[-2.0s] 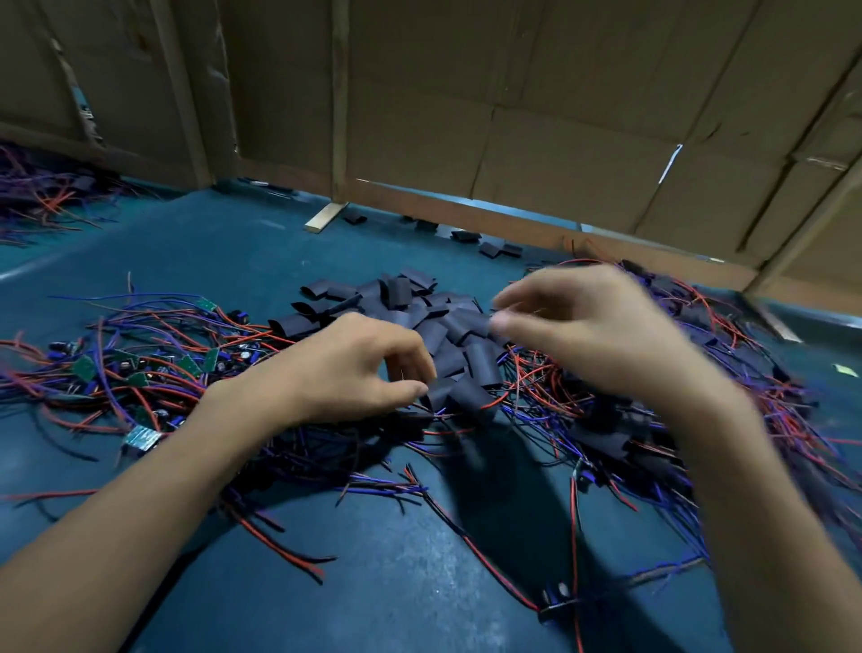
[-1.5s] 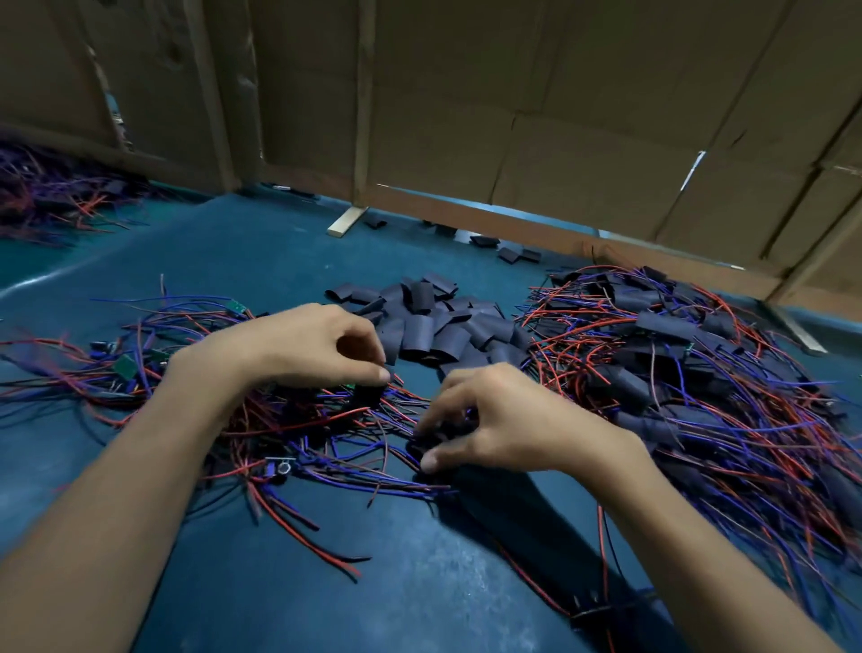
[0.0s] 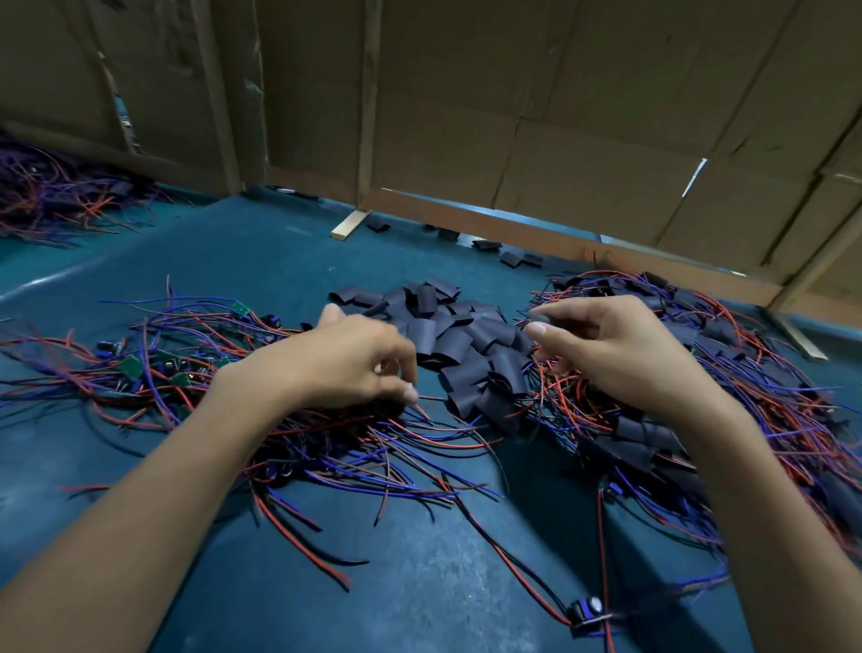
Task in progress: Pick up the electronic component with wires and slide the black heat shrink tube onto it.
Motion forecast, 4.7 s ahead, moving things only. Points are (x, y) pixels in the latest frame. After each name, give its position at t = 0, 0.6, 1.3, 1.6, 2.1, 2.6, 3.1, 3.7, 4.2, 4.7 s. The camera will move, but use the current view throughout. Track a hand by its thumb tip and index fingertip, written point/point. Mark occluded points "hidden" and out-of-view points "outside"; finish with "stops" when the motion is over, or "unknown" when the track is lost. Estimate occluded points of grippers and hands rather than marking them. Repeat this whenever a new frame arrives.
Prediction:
black heat shrink tube: (536, 324) (546, 297) (427, 392) (447, 377) (441, 396) (420, 411) (434, 342) (483, 304) (490, 302) (653, 239)
small circuit board with wires: (391, 384) (414, 259) (325, 240) (309, 215) (330, 219) (325, 224) (368, 236) (457, 288) (475, 292) (640, 237)
left hand: (418, 397)/(404, 385) (410, 244)/(451, 244) (336, 221)/(377, 217) (324, 199)/(372, 198) (348, 203)/(396, 205) (342, 208)/(388, 211) (383, 228)/(449, 231) (449, 272)/(488, 270) (466, 294)/(454, 299) (403, 320)/(398, 307)
right hand: (534, 326)/(528, 317) (541, 307)/(531, 281) (431, 410)/(419, 398) (456, 400)/(441, 377) (448, 413)/(426, 382) (422, 427)/(407, 405) (435, 360)/(428, 350) (476, 320)/(473, 306) (480, 321)/(494, 277) (629, 253)/(634, 223)

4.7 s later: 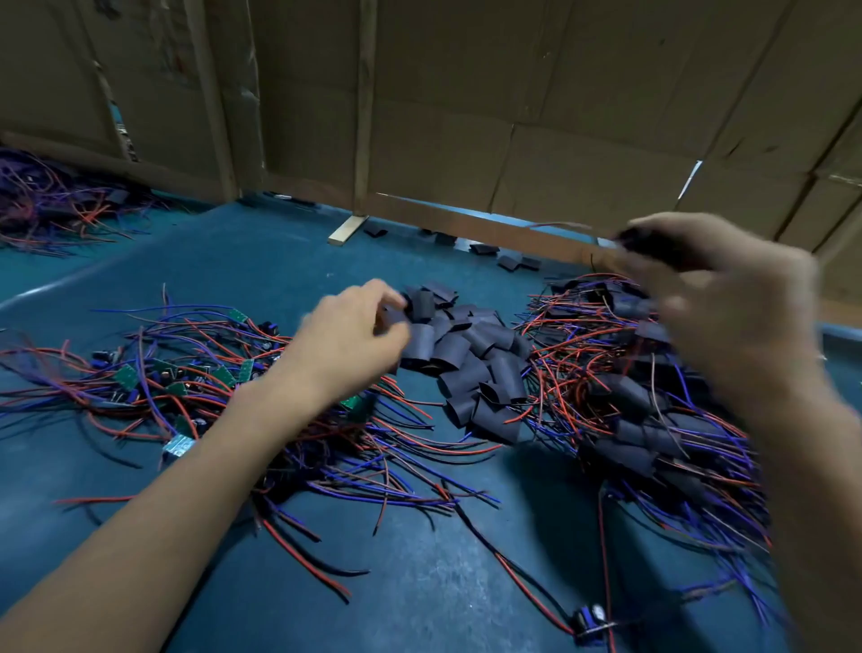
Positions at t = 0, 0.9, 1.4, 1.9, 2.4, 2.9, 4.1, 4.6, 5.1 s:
black heat shrink tube: (392, 318) (477, 338) (540, 316) (528, 317) (455, 382) (461, 383) (535, 341) (540, 341) (481, 347)
small circuit board with wires: hidden hidden hidden hidden (336, 361) (392, 309) (509, 305) (521, 324) (390, 268)
left hand: (400, 326)/(395, 313) (470, 351)/(456, 336) (370, 342)/(332, 340) (340, 371)/(358, 362) (341, 357)/(335, 347) (406, 314)/(411, 294) (448, 316)/(460, 330) (454, 346)/(466, 357) (447, 305)/(446, 284)
right hand: (625, 257)/(630, 227) (476, 316)/(458, 323) (526, 349)/(531, 298) (531, 315)/(521, 289) (452, 390)/(443, 352) (451, 381)/(451, 349) (510, 300)/(507, 325) (519, 310)/(524, 335) (464, 365)/(460, 316)

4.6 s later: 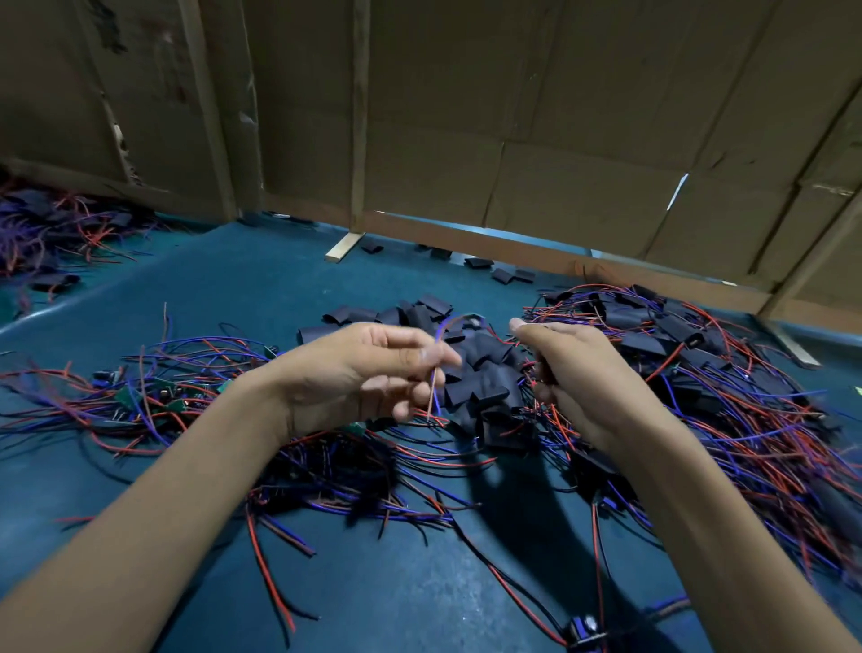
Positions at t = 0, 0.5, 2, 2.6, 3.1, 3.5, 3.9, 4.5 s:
black heat shrink tube: (529, 353) (472, 360) (491, 359) (497, 370) (496, 377) (490, 374) (500, 367) (520, 352)
small circuit board with wires: (509, 337) (382, 285) (468, 310) (464, 341) (481, 373) (483, 365) (492, 363) (518, 354)
left hand: (444, 360)/(456, 370) (437, 320)/(436, 300) (478, 342)/(489, 340) (454, 304)/(455, 371) (478, 355)/(476, 355) (473, 354)/(462, 352) (487, 369)/(490, 360) (462, 392)/(507, 342)
right hand: (509, 323)/(513, 347) (455, 378)/(451, 330) (460, 362)/(464, 293) (446, 368)/(490, 396) (441, 408)/(475, 389) (440, 394)/(459, 361) (465, 390)/(469, 345) (487, 361)/(483, 347)

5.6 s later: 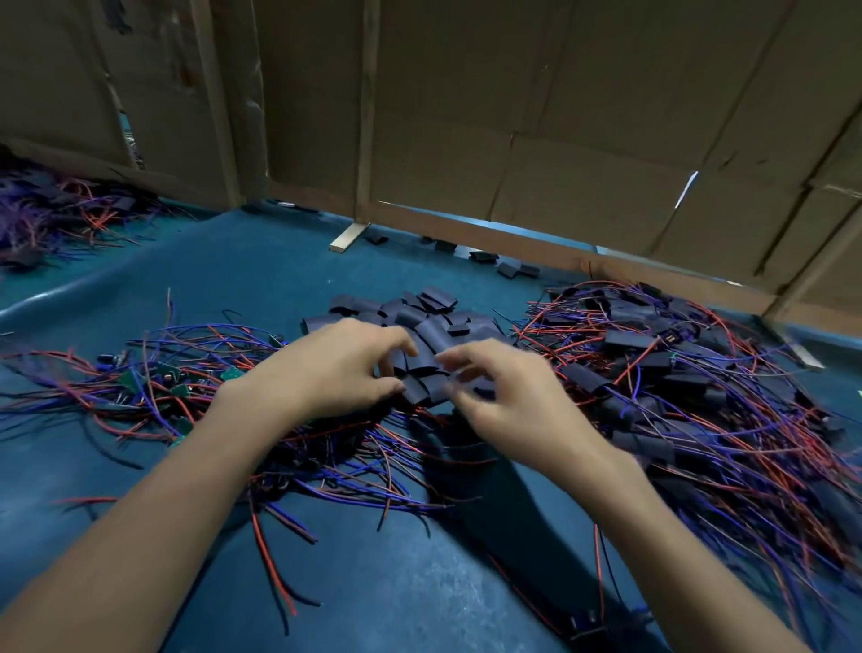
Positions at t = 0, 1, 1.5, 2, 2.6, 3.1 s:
black heat shrink tube: hidden hidden (417, 413) (439, 388) (559, 280) (556, 287)
small circuit board with wires: hidden (361, 406) (354, 416) hidden hidden (377, 328)
left hand: (404, 378)/(418, 347) (383, 420)/(380, 395) (357, 414)/(359, 402) (357, 384)/(353, 380) (344, 420)/(348, 399) (422, 314)/(434, 305)
right hand: (449, 383)/(437, 356) (444, 375)/(453, 352) (418, 417)/(420, 418) (438, 400)/(449, 386) (557, 295)/(570, 288) (553, 298)/(559, 279)

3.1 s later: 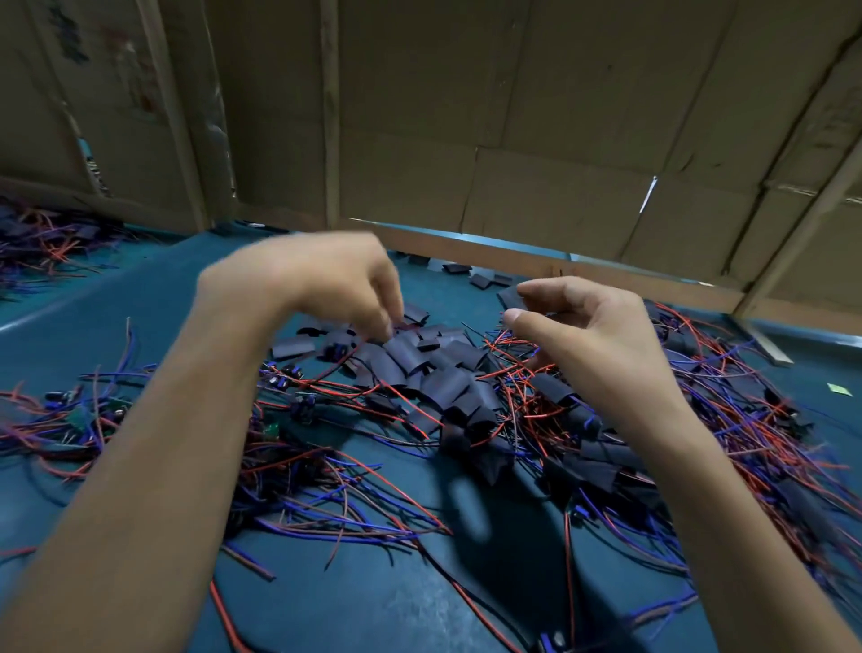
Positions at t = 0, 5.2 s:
black heat shrink tube: (512, 300) (460, 325)
small circuit board with wires: (337, 350) (451, 142)
left hand: (382, 333)/(395, 323) (439, 173)/(467, 118)
right hand: (509, 311)/(515, 292) (481, 330)/(434, 308)

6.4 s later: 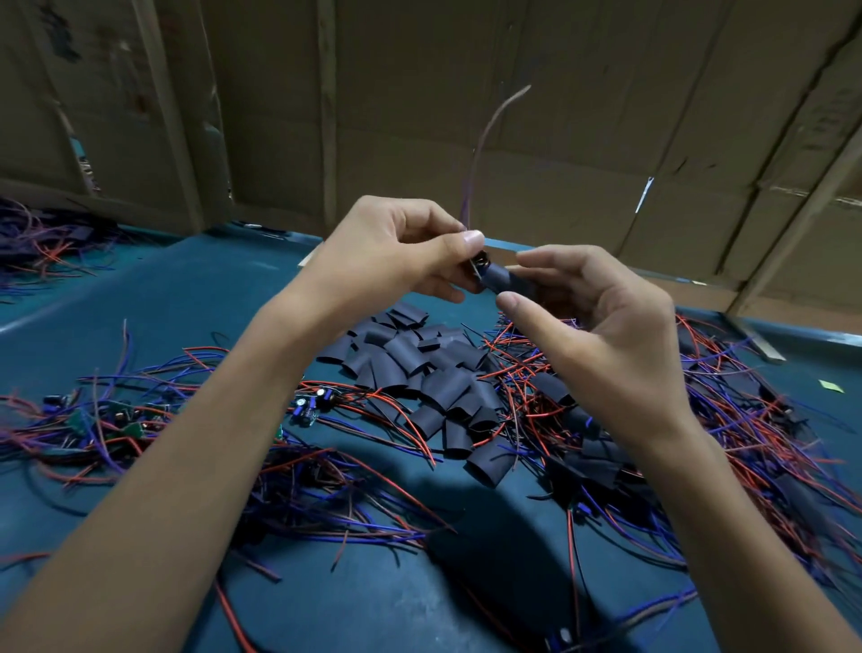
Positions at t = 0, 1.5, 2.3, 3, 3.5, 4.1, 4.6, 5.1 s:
black heat shrink tube: (504, 281) (527, 279) (526, 267) (517, 284) (684, 314) hidden hidden hidden
small circuit board with wires: (478, 264) (489, 245) (494, 248) (498, 278) (674, 314) hidden hidden hidden
small circuit board with wires: (322, 399) (322, 399) (322, 399) (322, 399) (322, 399) (366, 381) (363, 392) (314, 278)
black heat shrink tube: (490, 462) (490, 462) (490, 462) (490, 462) (490, 462) (486, 470) (483, 475) (473, 473)
left hand: (475, 246)/(467, 256) (473, 234)/(473, 235) (473, 243)/(481, 239) (491, 275)/(493, 269) (314, 422)/(318, 388) (367, 385)/(341, 386) (375, 394)/(372, 374) (330, 288)/(338, 283)
right hand: (506, 299)/(523, 263) (524, 293)/(552, 236) (529, 290)/(556, 237) (502, 305)/(524, 248) (664, 326)/(659, 297) (470, 426)/(458, 406) (513, 493)/(472, 449) (474, 491)/(478, 440)

